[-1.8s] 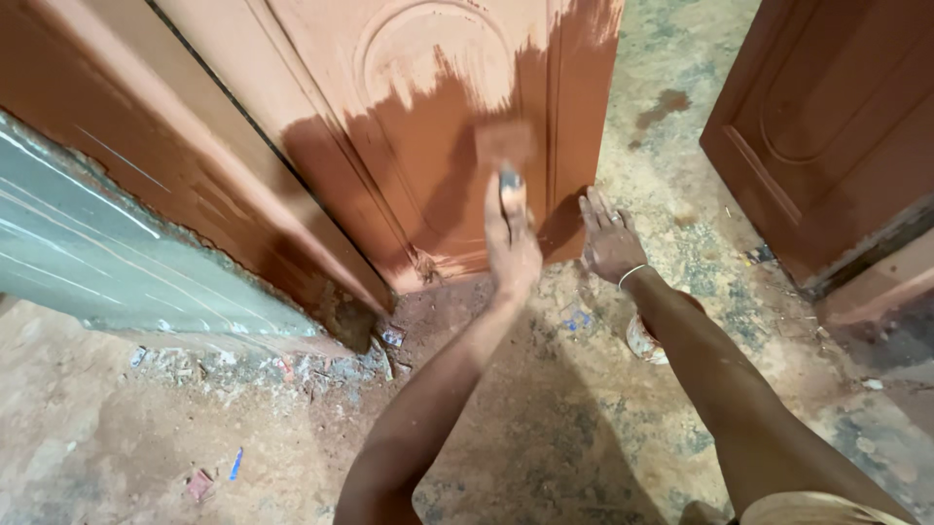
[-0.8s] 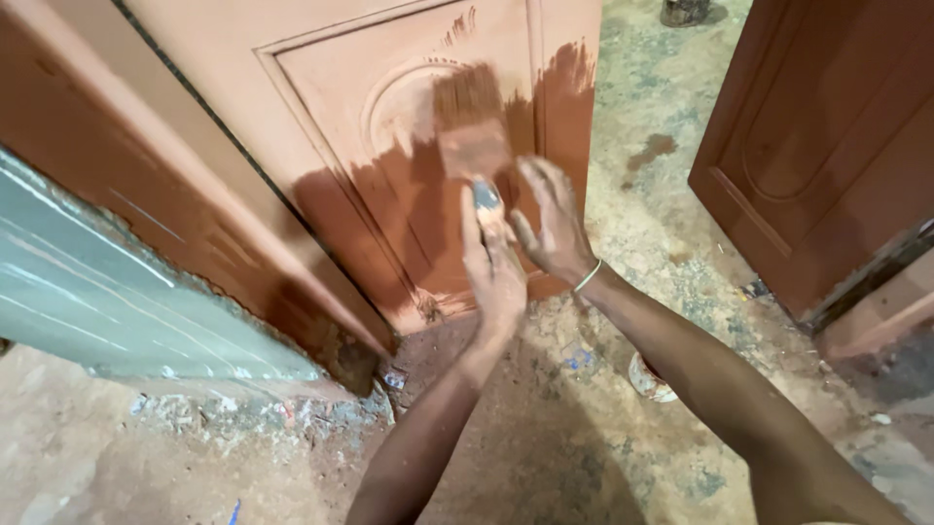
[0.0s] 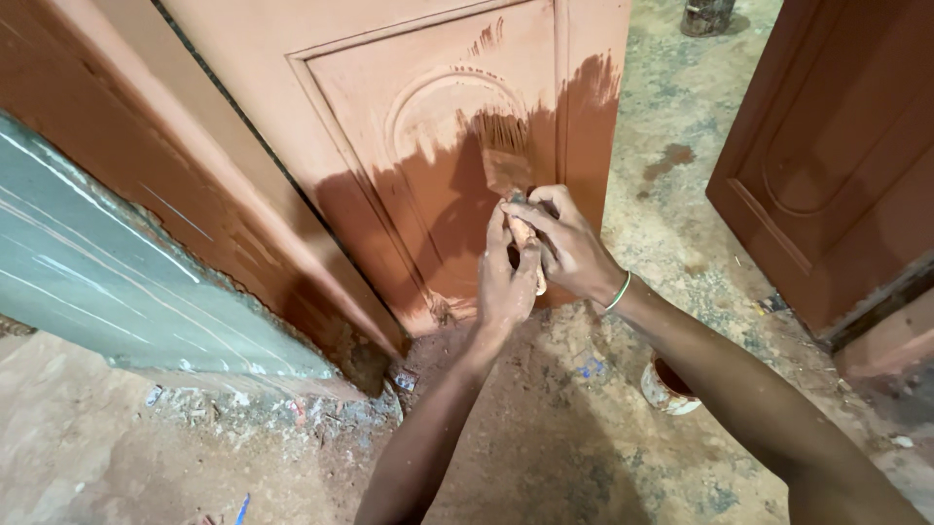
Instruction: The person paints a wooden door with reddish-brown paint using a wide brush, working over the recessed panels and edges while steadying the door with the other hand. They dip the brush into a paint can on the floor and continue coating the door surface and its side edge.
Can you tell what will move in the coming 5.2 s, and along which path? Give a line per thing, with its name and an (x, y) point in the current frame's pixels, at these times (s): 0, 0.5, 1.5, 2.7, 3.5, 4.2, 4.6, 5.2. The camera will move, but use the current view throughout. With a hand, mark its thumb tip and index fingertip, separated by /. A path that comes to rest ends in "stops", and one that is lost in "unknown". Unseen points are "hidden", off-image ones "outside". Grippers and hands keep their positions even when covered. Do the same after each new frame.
wide paint brush with wooden handle: (512, 193) (518, 191) (587, 32) (570, 214) (565, 148) (567, 146) (612, 248) (682, 384)
white can of reddish-brown paint: (671, 385) (671, 385) (671, 385) (671, 385) (671, 385) (671, 385) (671, 385) (660, 404)
left hand: (529, 239)/(499, 199) (519, 228)/(516, 201) (452, 143)/(411, 110) (459, 199)/(408, 152) (455, 202)/(405, 153) (459, 200)/(408, 148) (550, 226)/(521, 166) (624, 406)/(617, 387)
right hand: (538, 240)/(508, 206) (532, 264)/(511, 210) (585, 76)/(608, 49) (569, 222)/(564, 209) (577, 197)/(556, 171) (581, 197)/(557, 171) (618, 267)/(609, 250) (688, 388)/(668, 379)

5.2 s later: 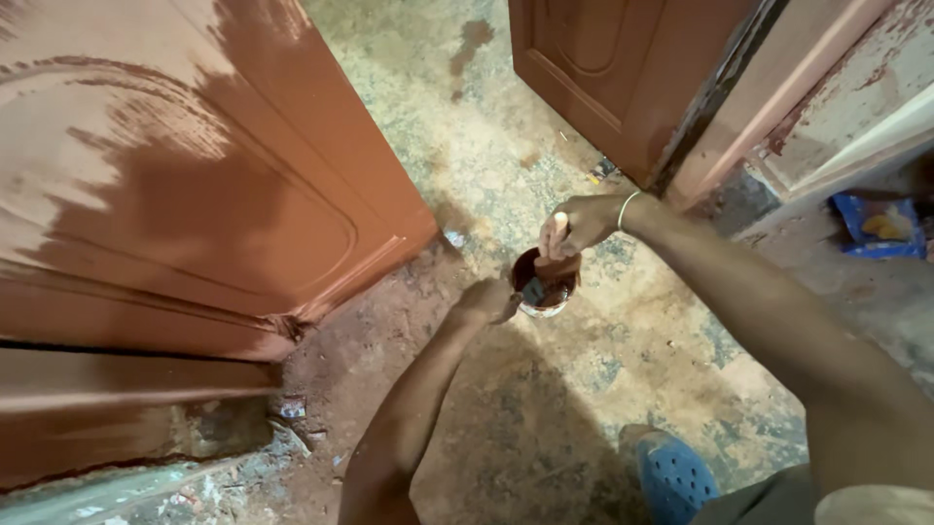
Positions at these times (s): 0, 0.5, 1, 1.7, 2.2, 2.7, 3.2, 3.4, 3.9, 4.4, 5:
wide paint brush with wooden handle: (555, 255) (538, 210) (535, 250) (545, 208) (457, 107) (366, 38) (229, 72) (107, 127) (85, 200) (109, 291) (182, 250)
white can of reddish-brown paint: (543, 283) (529, 257) (521, 258) stops
left hand: (520, 293)/(509, 278) (506, 254)/(511, 245) (493, 238)/(484, 228) (420, 197)/(420, 171) (246, 219)/(225, 185) (132, 248)/(25, 228) (133, 233)/(13, 219) (147, 233)/(46, 223) (135, 253)/(63, 237) (55, 293)/outside (69, 281)/outside
right hand: (560, 257)/(543, 256) (541, 207)/(536, 205) (530, 249)/(523, 244) (546, 202)/(535, 197) (504, 91)/(493, 81) (448, 50)/(440, 17) (323, 103)/(312, 67) (215, 152)/(199, 115) (163, 232)/(143, 215) (149, 301)/(112, 291) (242, 273)/(185, 282)

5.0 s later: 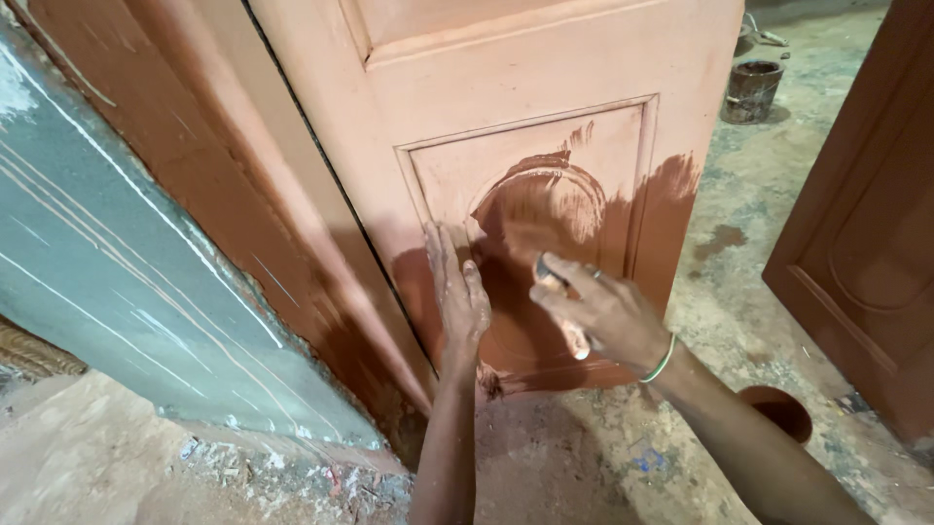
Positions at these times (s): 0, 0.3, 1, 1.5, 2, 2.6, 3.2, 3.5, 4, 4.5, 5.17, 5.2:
wide paint brush with wooden handle: (546, 270) (537, 264) (499, 304) (546, 252) (530, 268) (559, 311) (568, 270) (562, 264) (528, 324) (599, 229) (627, 234) (622, 241)
left hand: (468, 259)/(440, 226) (460, 260)/(436, 225) (426, 273)/(397, 230) (423, 276)/(392, 234) (428, 269)/(400, 231) (472, 253)/(447, 218) (478, 252)/(453, 215) (472, 253)/(449, 217) (466, 253)/(444, 216) (481, 252)/(455, 216) (522, 242)/(496, 205) (525, 243)/(498, 205)
right hand: (565, 303)/(538, 289) (550, 290)/(537, 273) (536, 336)/(500, 318) (544, 280)/(548, 260) (528, 283)/(534, 269) (621, 326)/(558, 315) (615, 310)/(559, 286) (586, 296)/(555, 270) (554, 340)/(516, 321) (622, 279)/(594, 252) (636, 278)/(628, 252) (630, 279)/(624, 257)

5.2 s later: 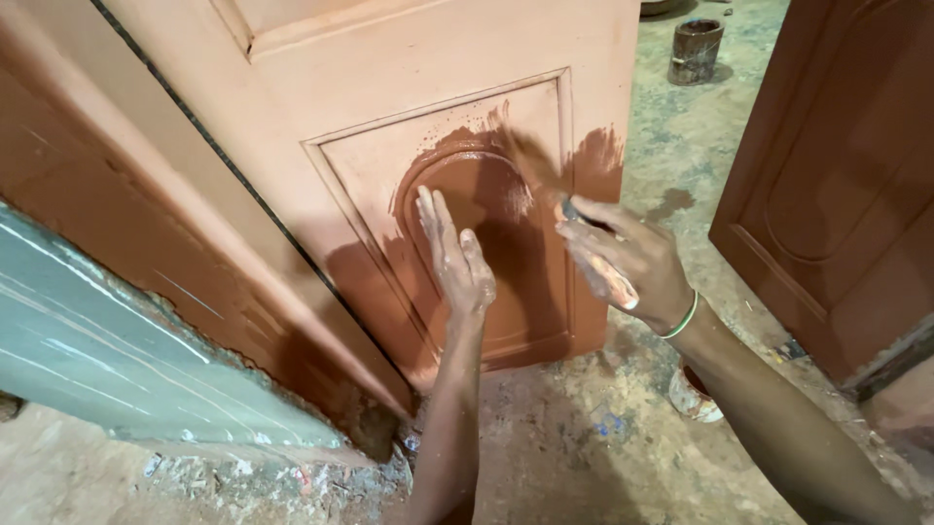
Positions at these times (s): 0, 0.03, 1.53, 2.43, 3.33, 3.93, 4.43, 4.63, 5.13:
wide paint brush with wooden handle: (563, 213) (560, 220) (551, 240) (534, 292) (536, 224) (574, 232) (591, 264) (597, 222) (581, 249)
left hand: (465, 229)/(435, 192) (467, 229)/(437, 191) (445, 233)/(414, 197) (425, 233)/(392, 196) (416, 237)/(387, 203) (434, 232)/(402, 197) (493, 223)/(463, 185) stops
right hand: (576, 256)/(565, 232) (571, 258)/(563, 236) (558, 261)/(553, 249) (555, 294)/(533, 287) (546, 262)/(523, 227) (574, 242)/(564, 224) (586, 273)/(589, 268) (595, 234)/(591, 225) (581, 267)/(586, 259)

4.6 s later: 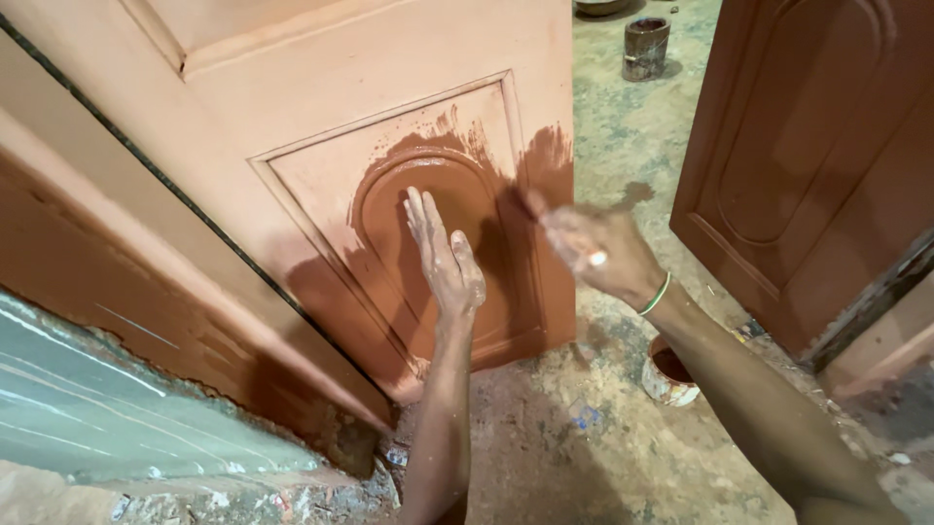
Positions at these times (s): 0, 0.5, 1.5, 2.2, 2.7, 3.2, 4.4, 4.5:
wide paint brush with wooden handle: (552, 223) (540, 250) (536, 224) (537, 216) (529, 229) (595, 145) (612, 162) (630, 132)
left hand: (455, 229)/(423, 193) (454, 234)/(423, 198) (443, 236)/(410, 200) (440, 235)/(407, 199) (438, 233)/(405, 197) (447, 234)/(415, 199) (494, 227)/(462, 189) (493, 228)/(463, 190)
right hand: (550, 235)/(547, 227) (541, 268)/(546, 260) (529, 240)/(524, 227) (533, 235)/(528, 224) (537, 244)/(535, 242) (584, 178)/(582, 167) (608, 178)/(611, 171) (623, 164)/(629, 151)

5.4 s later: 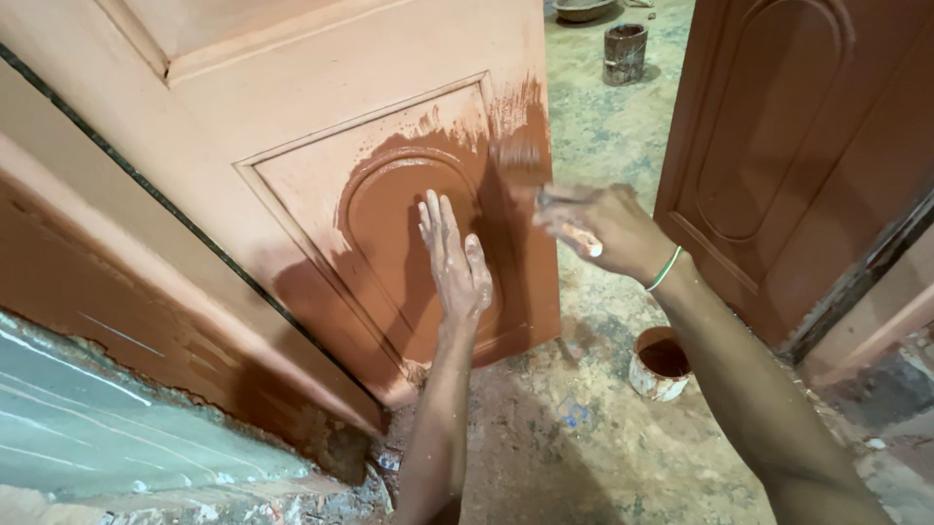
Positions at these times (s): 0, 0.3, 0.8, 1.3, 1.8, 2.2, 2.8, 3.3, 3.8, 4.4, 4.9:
wide paint brush with wooden handle: (540, 197) (541, 198) (525, 232) (478, 181) (378, 274) (389, 298) (403, 311) (383, 298) (387, 232) (398, 254) (410, 348)
left hand: (472, 234)/(441, 196) (462, 234)/(430, 197) (451, 237)/(420, 201) (397, 264)/(363, 230) (334, 298)/(300, 270) (333, 292)/(301, 271) (329, 288)/(298, 267) (329, 287)/(301, 268) (329, 287)/(300, 267) (331, 284)/(302, 265) (328, 279)/(299, 261)
right hand: (551, 232)/(540, 222) (540, 218)/(533, 212) (529, 249)/(521, 243) (481, 214)/(477, 195) (378, 291)/(383, 280) (383, 307)/(373, 294) (396, 315)/(391, 315) (389, 316)/(384, 302) (394, 276)/(383, 259) (405, 283)/(393, 267) (398, 353)/(404, 347)

